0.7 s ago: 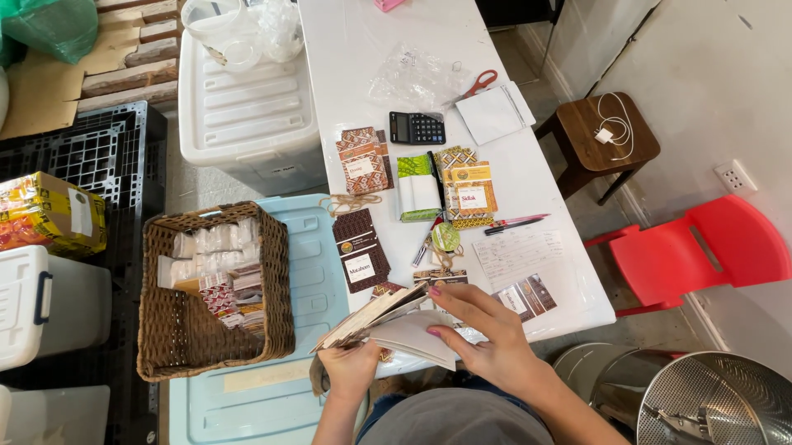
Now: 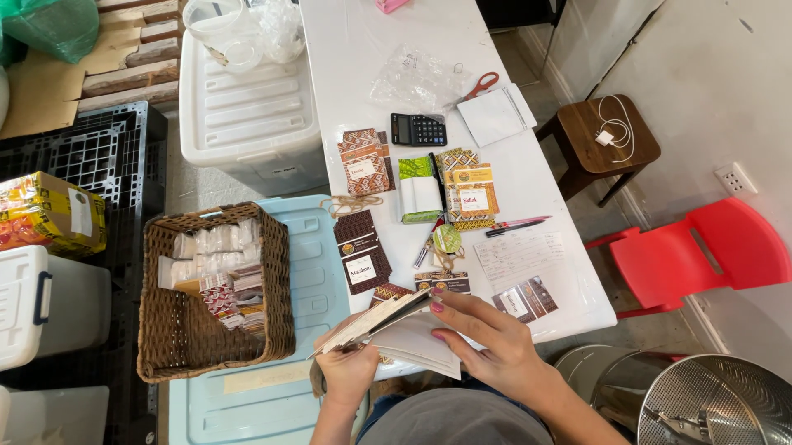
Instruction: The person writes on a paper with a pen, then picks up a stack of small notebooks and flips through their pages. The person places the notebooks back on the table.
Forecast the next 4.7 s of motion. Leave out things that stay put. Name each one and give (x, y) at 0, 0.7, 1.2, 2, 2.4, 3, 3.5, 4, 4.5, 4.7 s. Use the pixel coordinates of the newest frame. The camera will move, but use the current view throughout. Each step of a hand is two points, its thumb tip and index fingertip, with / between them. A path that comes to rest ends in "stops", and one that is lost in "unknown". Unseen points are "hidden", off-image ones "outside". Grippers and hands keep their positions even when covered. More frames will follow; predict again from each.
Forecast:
fanned stack of brown patterned notebooks: (386, 324) (386, 309) (384, 311) (375, 316) (373, 318) (366, 308) (370, 308) (372, 313) stops
left hand: (379, 331)/(376, 313) (408, 323)/(386, 346) (408, 324)/(392, 318) (400, 327)/(391, 324) (392, 331)/(387, 341) (386, 319)/(378, 313) (388, 323)/(380, 332) (395, 324)/(385, 326) (391, 326)/(386, 334) (386, 328)/(375, 347)
right hand: (439, 333)/(434, 308) (446, 305)/(441, 301) (448, 301)/(442, 296) (438, 321)/(441, 287) (436, 327)/(441, 287) (443, 325)/(423, 322) (435, 327)/(431, 283) (465, 327)/(430, 336) (447, 327)/(435, 302) (443, 327)/(435, 307)

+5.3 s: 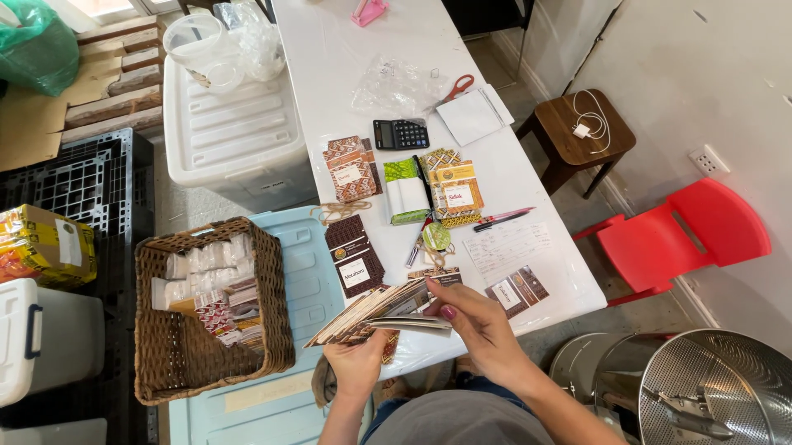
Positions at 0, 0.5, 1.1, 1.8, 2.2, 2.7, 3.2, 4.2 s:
fanned stack of brown patterned notebooks: (371, 310) (371, 310) (368, 308) (365, 317) (330, 314) (344, 318) (370, 312) (391, 320)
small stack of brown Marabara notebooks: hidden hidden hidden (427, 318) (442, 298) (473, 294) stops
left hand: (386, 322)/(381, 334) (386, 316)/(382, 312) (389, 312)/(385, 313) (380, 325)/(375, 313) (344, 317)/(336, 315) (358, 321)/(348, 317) (383, 314)/(373, 311) (400, 333)/(371, 360)
right hand: (450, 310)/(428, 282) (445, 306)/(419, 313) (445, 309)/(427, 319) (432, 310)/(431, 294) (440, 332)/(429, 319) (477, 293)/(493, 272) (474, 289)/(489, 265) (422, 311)/(414, 313)

